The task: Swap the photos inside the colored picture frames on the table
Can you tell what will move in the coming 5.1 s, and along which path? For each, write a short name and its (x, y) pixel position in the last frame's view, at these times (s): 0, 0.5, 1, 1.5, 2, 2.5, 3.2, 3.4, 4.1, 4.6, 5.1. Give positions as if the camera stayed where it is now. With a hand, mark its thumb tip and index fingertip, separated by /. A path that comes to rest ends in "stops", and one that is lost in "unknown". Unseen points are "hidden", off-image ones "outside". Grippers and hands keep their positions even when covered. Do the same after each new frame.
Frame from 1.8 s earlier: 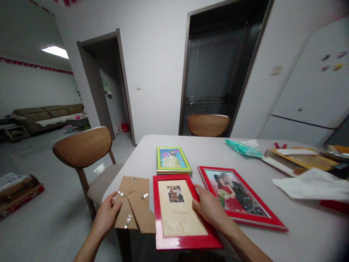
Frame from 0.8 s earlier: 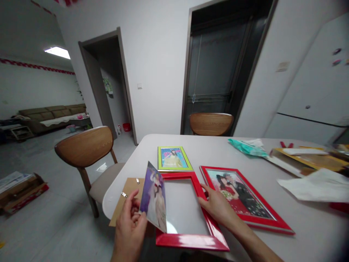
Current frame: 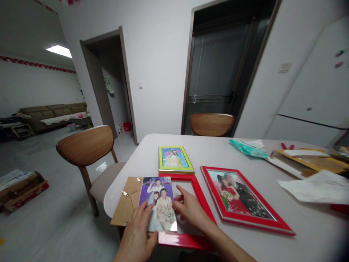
red picture frame: (188, 208) (188, 208) (188, 208) (188, 208) (188, 208) (188, 208) (188, 208) (188, 208) (176, 206) stops
brown backing board with stand: (132, 201) (132, 201) (132, 201) (132, 201) (132, 201) (136, 203) (191, 207) (195, 205) (175, 206) (176, 204) (177, 204)
purple wedding photo with beige paper: (158, 203) (165, 188) (190, 206) (187, 203) (185, 205) (186, 206) hidden hidden hidden hidden hidden
left hand: (149, 230)/(152, 206) (164, 204)/(164, 190) (168, 216)/(170, 199) (178, 232)/(176, 211) (175, 234)/(175, 211) (121, 226)/(125, 205) (186, 241)/(182, 212) (192, 243)/(187, 213) (177, 250)/(172, 228) (177, 249)/(171, 233) (175, 250)/(170, 232)
right hand: (176, 201)/(174, 185) (178, 187)/(177, 179) (202, 192)/(197, 179) (195, 189)/(190, 181) (190, 197)/(186, 186) (136, 230)/(140, 209) (213, 234)/(199, 214) (215, 236)/(205, 219) (187, 234)/(178, 217) (182, 240)/(177, 235) (189, 201)/(188, 204)

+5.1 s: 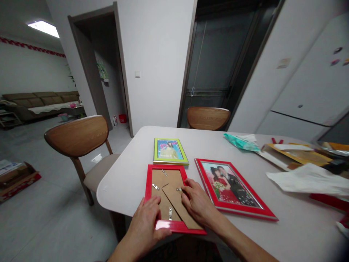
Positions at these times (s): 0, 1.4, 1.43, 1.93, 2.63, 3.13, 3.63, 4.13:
red picture frame: (172, 195) (171, 195) (171, 195) (172, 195) (231, 172) (236, 182) (227, 174) (228, 176)
purple wedding photo with beige paper: hidden hidden hidden hidden (229, 170) (235, 181) (226, 173) (228, 175)
left hand: (167, 237)/(162, 221) (168, 238)/(163, 224) (167, 238)/(163, 224) (168, 231)/(168, 212) (242, 197)/(204, 161) (227, 203)/(218, 183) (214, 198)/(209, 173) (167, 172)/(167, 160)
right hand: (183, 192)/(181, 194) (164, 170)/(164, 172) (164, 170)/(164, 171) (186, 167)/(182, 164) (233, 176)/(227, 168) (253, 180)/(246, 171) (239, 169)/(235, 162) (185, 158)/(184, 155)

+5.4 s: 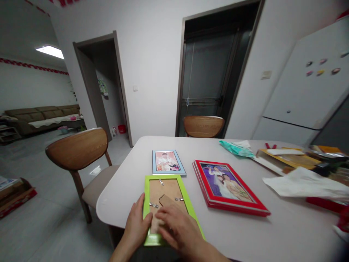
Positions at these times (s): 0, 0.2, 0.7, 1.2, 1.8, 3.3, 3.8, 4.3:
small brown backing board with stand: (168, 202) (169, 205) (168, 205) (168, 204) (166, 203) (169, 202) (160, 195) (125, 203)
left hand: (149, 214)/(143, 194) (150, 212)/(144, 192) (150, 210)/(145, 192) (150, 209)/(146, 192) (149, 211)/(146, 192) (152, 207)/(150, 189) (152, 195)/(153, 190) (117, 199)/(118, 197)
right hand: (164, 228)/(155, 216) (182, 200)/(178, 197) (179, 194)/(176, 194) (152, 200)/(153, 205) (173, 226)/(164, 226) (168, 201)/(166, 191) (166, 197)/(164, 191) (189, 200)/(188, 189)

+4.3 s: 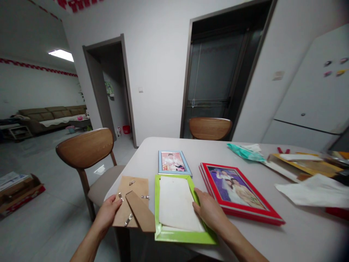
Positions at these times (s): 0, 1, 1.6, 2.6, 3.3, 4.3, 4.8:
blue portrait photo with white paper: (179, 203) (152, 195) (152, 203) (188, 197) (185, 206) (180, 203) (180, 205)
left hand: (124, 198)/(125, 196) (147, 204)/(142, 188) (141, 211)/(139, 201) (180, 228)/(181, 199) (179, 245)/(171, 207) (176, 247)/(168, 205) (176, 248)/(173, 213)
right hand: (196, 203)/(195, 192) (196, 194)/(192, 184) (196, 202)/(192, 191) (193, 195)/(184, 189) (192, 203)/(185, 190) (187, 199)/(181, 188) (186, 195)/(191, 185)

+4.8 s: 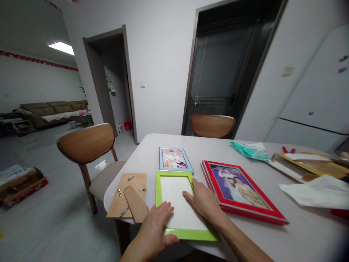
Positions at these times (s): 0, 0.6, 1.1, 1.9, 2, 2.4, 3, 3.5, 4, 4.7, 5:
small brown backing board with stand: (129, 196) (129, 198) (129, 198) (182, 200) (182, 200) (177, 199) (177, 198) (178, 198) (176, 202) stops
left hand: (176, 244)/(174, 209) (132, 224)/(134, 200) (117, 217)/(118, 205) (173, 226)/(174, 219) (174, 231)/(174, 219) (171, 238)/(172, 225) (170, 238)/(170, 225) (171, 236)/(171, 220) (172, 242)/(170, 221) (171, 240)/(170, 211) (170, 241)/(171, 213)
right hand: (188, 192)/(192, 182) (163, 206)/(161, 198) (128, 216)/(133, 194) (192, 216)/(185, 205) (189, 214)/(183, 204) (183, 224)/(174, 219) (194, 203)/(188, 195) (194, 198)/(189, 198) (193, 198)/(190, 200) (163, 198)/(164, 204) (164, 195)/(164, 198)

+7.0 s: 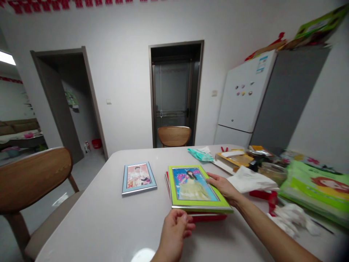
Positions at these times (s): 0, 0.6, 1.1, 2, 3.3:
light blue picture frame: (139, 178) (139, 178) (139, 183) (124, 217) (135, 219)
left hand: (187, 210)/(187, 213) (174, 217)/(169, 200) (143, 213)/(141, 197) (134, 245)/(133, 228) (122, 260)/(122, 252)
right hand: (203, 181)/(202, 173) (202, 182)/(201, 177) (154, 217)/(153, 200) (152, 211)/(152, 197) (129, 244)/(123, 246)

